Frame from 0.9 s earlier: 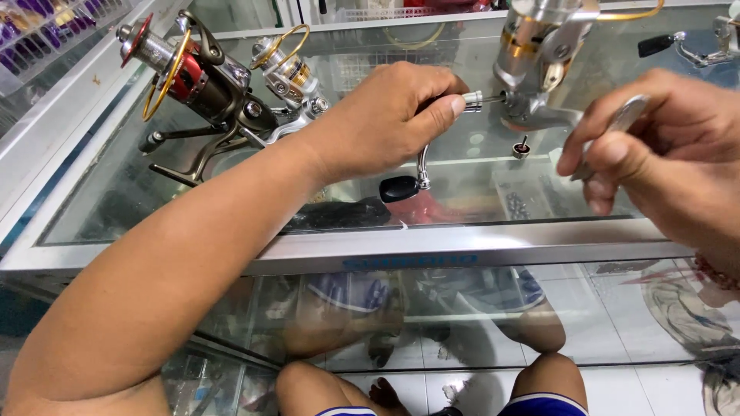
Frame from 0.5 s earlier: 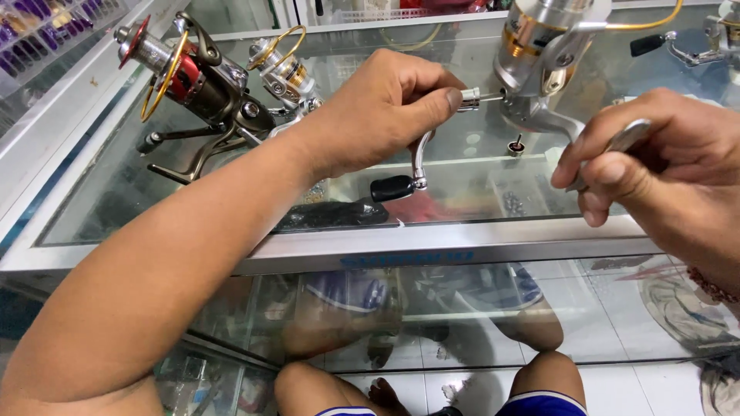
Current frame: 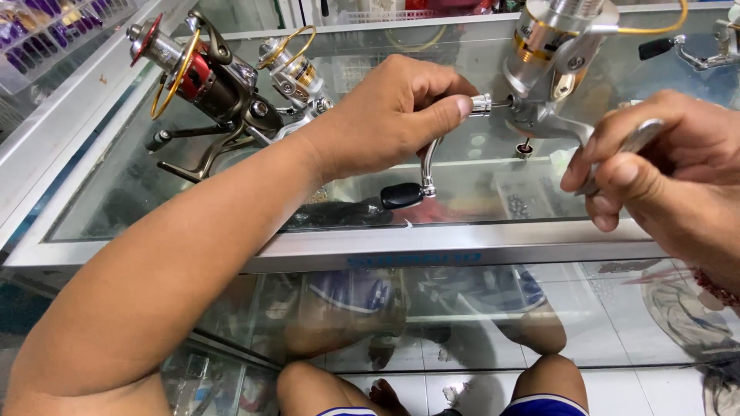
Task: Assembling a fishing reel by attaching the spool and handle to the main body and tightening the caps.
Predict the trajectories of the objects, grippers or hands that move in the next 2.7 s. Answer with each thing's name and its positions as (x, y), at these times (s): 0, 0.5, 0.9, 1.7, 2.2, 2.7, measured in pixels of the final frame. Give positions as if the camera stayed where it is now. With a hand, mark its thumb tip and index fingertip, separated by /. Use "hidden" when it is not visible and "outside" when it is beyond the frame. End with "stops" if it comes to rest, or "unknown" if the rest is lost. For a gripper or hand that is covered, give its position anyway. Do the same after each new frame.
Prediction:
silver and gold fishing reel: (553, 76) (554, 80) (549, 88) (561, 76) (549, 81) (545, 90)
chrome reel handle with black knob: (428, 162) (425, 171) (426, 176) (422, 166) (420, 171) (424, 178)
left hand: (469, 104)/(472, 127) (476, 122)/(483, 138) (471, 127)/(483, 136) (474, 115)/(474, 126) (472, 124)/(474, 131) (468, 125)/(476, 143)
right hand: (608, 164)/(594, 159) (630, 159)/(617, 144) (593, 180)/(581, 181) (675, 127)/(653, 117) (656, 150)/(638, 136) (608, 181)/(595, 170)

